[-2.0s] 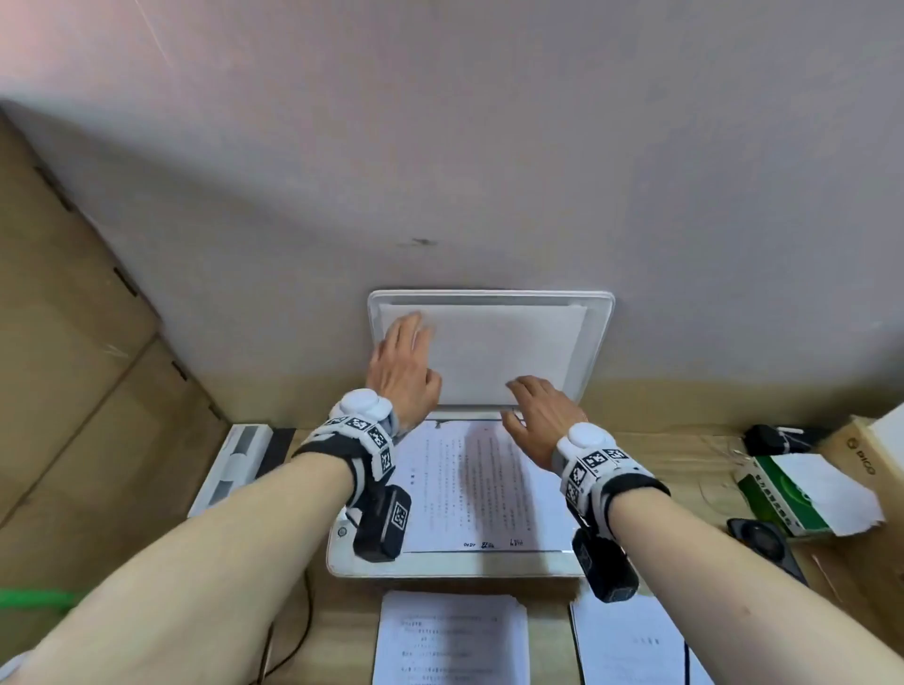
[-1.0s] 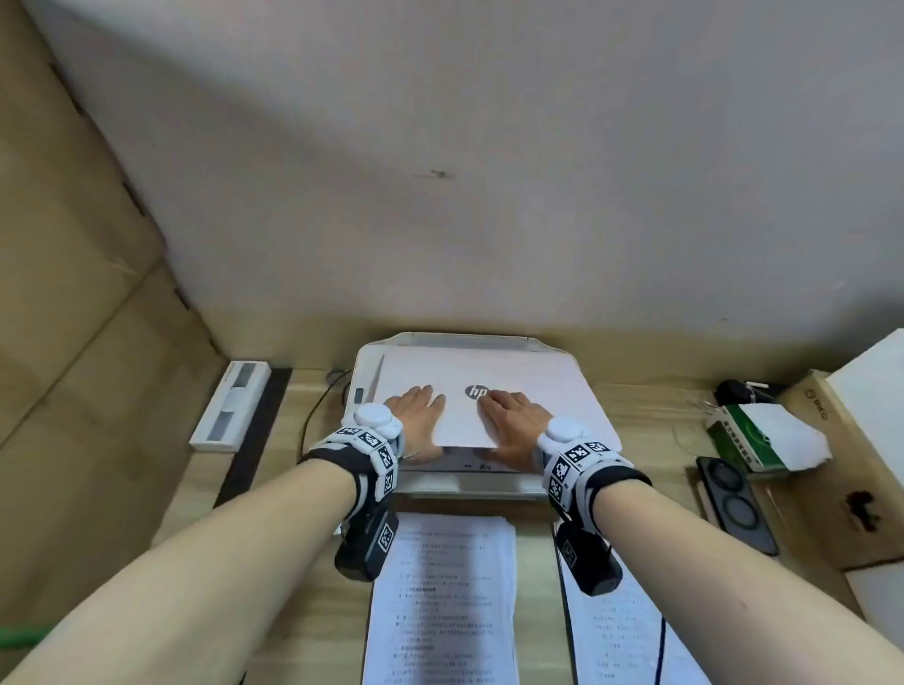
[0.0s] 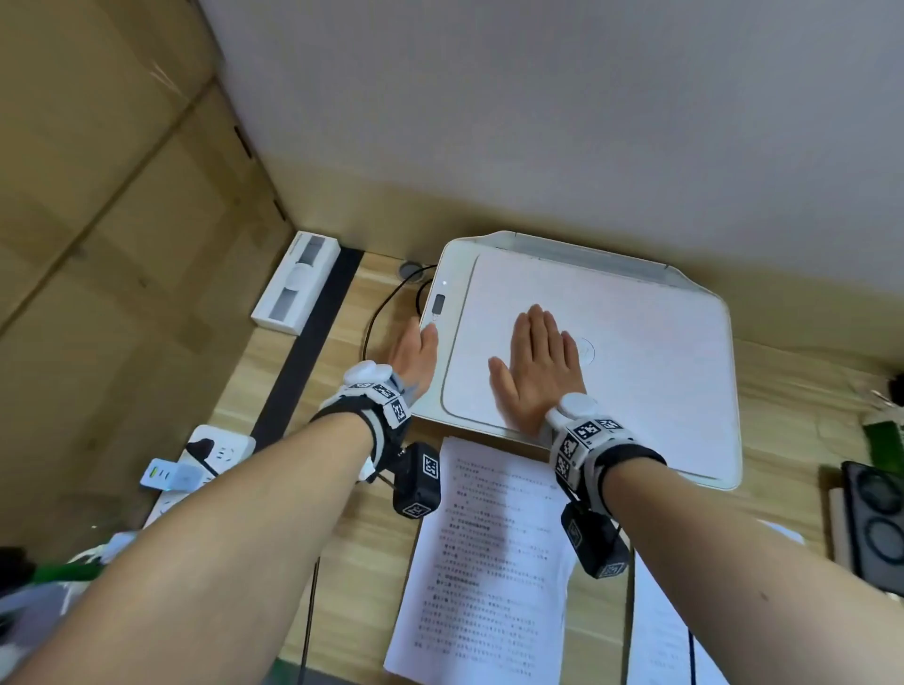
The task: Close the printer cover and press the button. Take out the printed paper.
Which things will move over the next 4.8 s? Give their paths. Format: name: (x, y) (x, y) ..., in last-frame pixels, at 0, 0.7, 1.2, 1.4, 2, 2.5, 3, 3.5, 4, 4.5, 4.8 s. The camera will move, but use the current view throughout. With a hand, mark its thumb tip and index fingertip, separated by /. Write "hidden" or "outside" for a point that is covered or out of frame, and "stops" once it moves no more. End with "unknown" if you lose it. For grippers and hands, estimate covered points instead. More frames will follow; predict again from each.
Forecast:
white HP printer cover: (590, 362) (590, 362) (590, 362) (590, 362) (598, 357) (667, 246) (665, 180) (648, 190) stops
printed sheet with handwritten marks: (602, 379) (602, 379) (602, 379) (602, 379) (602, 379) (602, 379) (602, 379) (596, 367) (609, 424) (736, 547) (776, 629)
left hand: (432, 327)/(427, 332) (431, 321)/(437, 323) (502, 367)/(509, 325) (498, 410)/(516, 354) (494, 411)/(512, 382) (557, 239)/(602, 189) (547, 229)/(594, 140) (520, 430)/(540, 378) (519, 445)/(547, 425) (588, 512)/(651, 530) (673, 570)/(724, 596)
right hand: (499, 359)/(526, 316) (500, 360)/(527, 315) (519, 385)/(538, 335) (536, 415)/(557, 361) (616, 440)/(630, 428) (739, 252)/(757, 226) (688, 248)/(725, 176) (583, 407)/(602, 400) (620, 473)/(623, 477) (791, 529)/(789, 513) (842, 624)/(849, 629)

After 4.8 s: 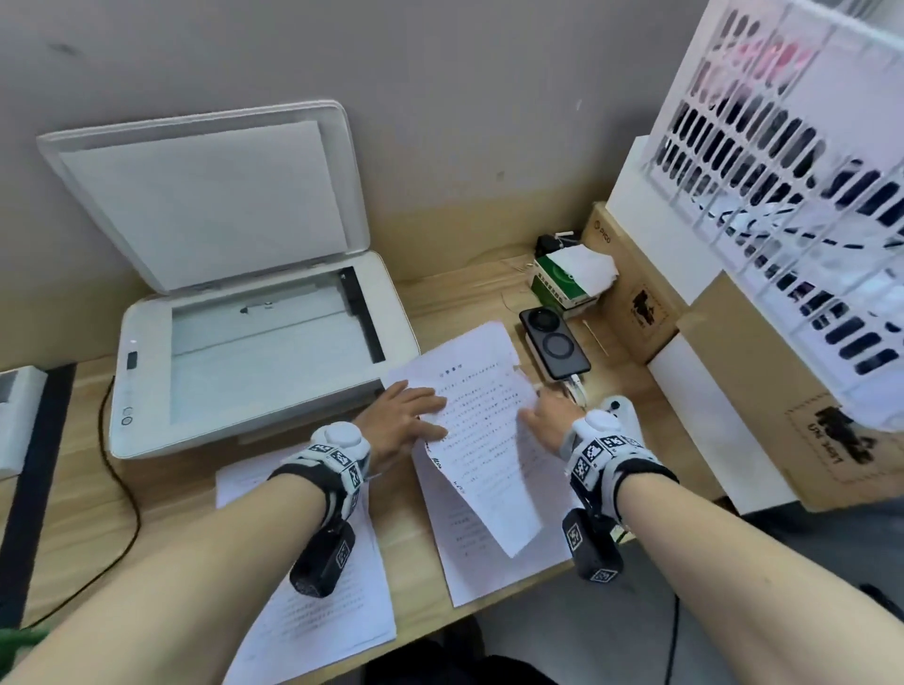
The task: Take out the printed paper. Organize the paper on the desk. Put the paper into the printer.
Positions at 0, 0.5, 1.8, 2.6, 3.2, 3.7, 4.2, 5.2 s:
printed sheet with handwritten marks: (477, 438) (495, 485) (462, 451) stops
printed text sheet with bold headings: (308, 579) (308, 579) (302, 556) (266, 481) (266, 373) (269, 334) (268, 332) (263, 339)
left hand: (397, 445)/(438, 439) (431, 460)/(458, 455) (251, 563)/(278, 540) (220, 478)/(257, 436) (228, 399)/(229, 365) (245, 364)/(231, 332) (242, 367)/(230, 336) (94, 173)/(79, 137)
right hand: (523, 411)/(536, 412) (544, 462)/(550, 467) (347, 531)/(363, 530) (318, 430)/(318, 434) (311, 362)/(326, 327) (301, 328)/(314, 296) (298, 329)/(312, 297) (267, 208)/(271, 197)

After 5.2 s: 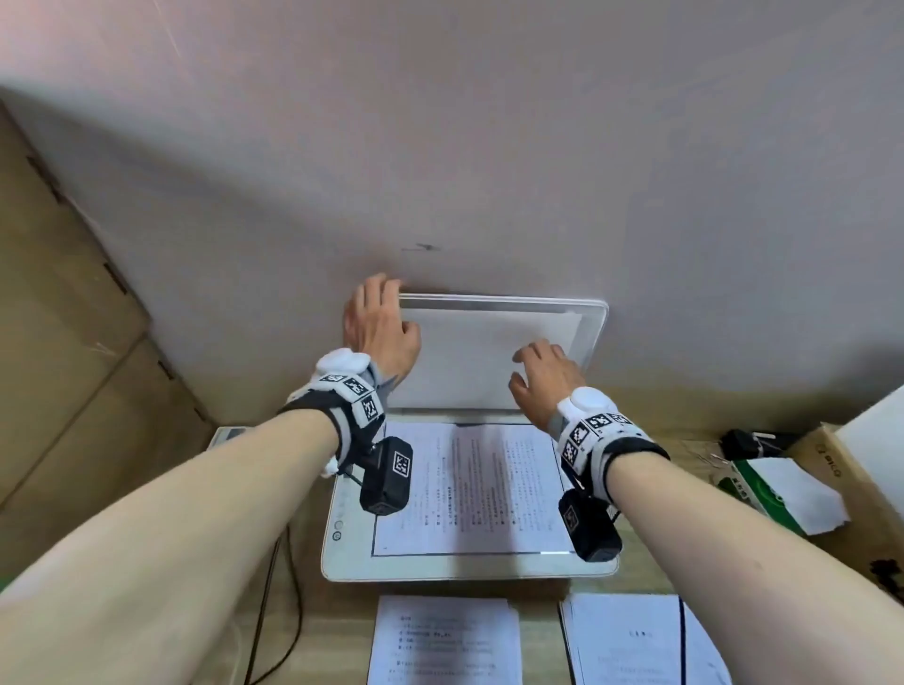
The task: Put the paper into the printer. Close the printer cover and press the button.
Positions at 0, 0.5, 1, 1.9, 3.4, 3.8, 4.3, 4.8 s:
white HP printer cover: (487, 353) (466, 411) (481, 480) (482, 486) (482, 486) (482, 486) (485, 464) (481, 370)
left hand: (402, 326)/(399, 294) (404, 435)/(400, 435) (428, 563)/(414, 486) (323, 507)/(332, 522) (366, 514)/(357, 467) (387, 567)/(405, 509) (401, 517)/(439, 481) (394, 379)/(411, 313)
right hand: (516, 372)/(517, 358) (493, 439)/(512, 439) (466, 563)/(484, 500) (386, 497)/(399, 454) (410, 527)/(416, 484) (446, 562)/(445, 517) (492, 516)/(509, 507) (499, 376)/(510, 321)

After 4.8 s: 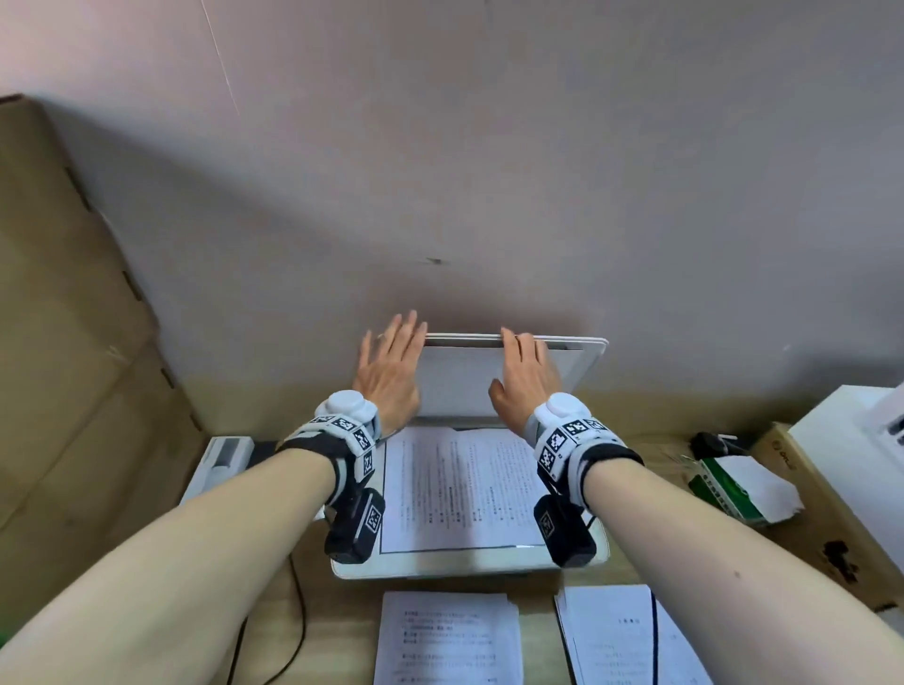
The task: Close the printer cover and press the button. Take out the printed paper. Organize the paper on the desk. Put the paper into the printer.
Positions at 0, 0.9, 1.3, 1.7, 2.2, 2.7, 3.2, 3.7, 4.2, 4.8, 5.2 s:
printed text sheet with bold headings: (463, 489) (469, 490) (470, 513) (479, 559) (605, 636) outside outside stops
printed text sheet with blank back: (449, 640) (449, 640) (449, 640) (449, 640) (449, 640) (449, 640) (449, 640) (449, 640) outside outside (479, 602)
left hand: (404, 383)/(421, 322) (431, 558)/(436, 502) (435, 583)/(459, 540) (430, 597)/(469, 571) (549, 638)/(593, 632) outside/(638, 665) outside/(607, 654) outside/(492, 648) outside/(425, 683) (410, 654)/(444, 622) (413, 603)/(427, 550)
right hand: (499, 379)/(507, 330) (475, 509)/(485, 508) (493, 571)/(497, 565) (547, 568)/(551, 548) (672, 622)/(682, 637) outside outside outside outside (527, 644)/(520, 647) (500, 549)/(484, 520)

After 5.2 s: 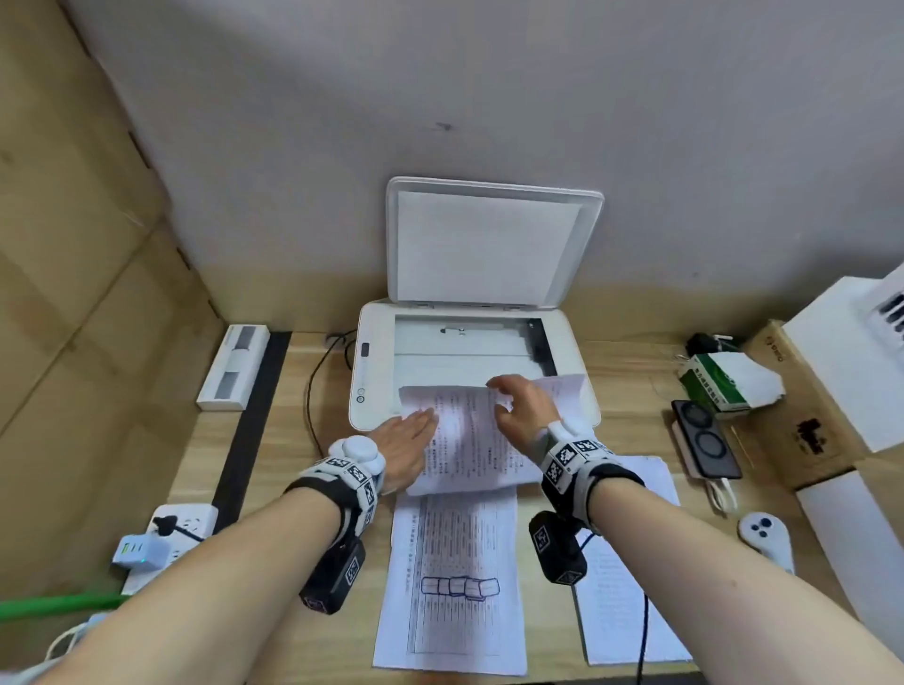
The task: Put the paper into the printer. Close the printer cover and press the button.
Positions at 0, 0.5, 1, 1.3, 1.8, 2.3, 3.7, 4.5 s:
white HP printer cover: (489, 244) (489, 244) (489, 244) (489, 244) (489, 244) (489, 244) (491, 350) (488, 362)
printed text sheet with blank back: (483, 435) (474, 383) (475, 359) (474, 360) (476, 360) (475, 361) hidden hidden
left hand: (423, 451)/(436, 411) (442, 395)/(421, 364) (448, 366)/(425, 337) (447, 368)/(424, 340) (448, 368)/(426, 338) (448, 371)/(425, 342) (439, 394)/(437, 345) (358, 404)/(348, 393)
right hand: (502, 408)/(488, 386) (494, 392)/(512, 360) (487, 369)/(509, 338) (487, 369)/(507, 336) (487, 371)/(507, 338) (488, 371)/(507, 339) (483, 394)/(489, 350) (420, 381)/(424, 348)

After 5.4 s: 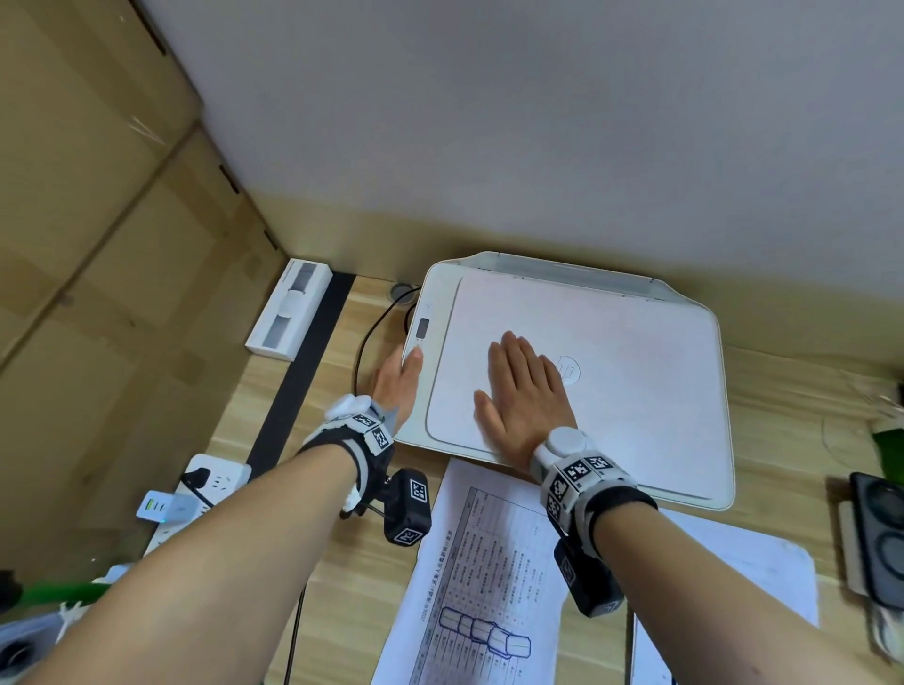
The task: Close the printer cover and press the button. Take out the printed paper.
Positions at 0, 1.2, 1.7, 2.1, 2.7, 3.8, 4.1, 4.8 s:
white HP printer cover: (579, 381) (579, 381) (585, 369) (622, 301) (632, 211) (625, 214) stops
printed text sheet with blank back: hidden hidden hidden (566, 381) (566, 381) (549, 416) (550, 434) (558, 428)
left hand: (415, 350)/(422, 345) (463, 440)/(489, 380) (487, 430)/(542, 374) (513, 288)/(556, 255) (510, 229)/(552, 117) (445, 479)/(465, 432) (442, 449)/(447, 452) (453, 351)/(432, 357)
right hand: (482, 392)/(497, 344) (528, 432)/(534, 383) (622, 463)/(639, 431) (700, 319)/(725, 315) (709, 212)/(768, 125) (610, 505)/(606, 475) (636, 496)/(637, 508) (729, 391)/(747, 410)

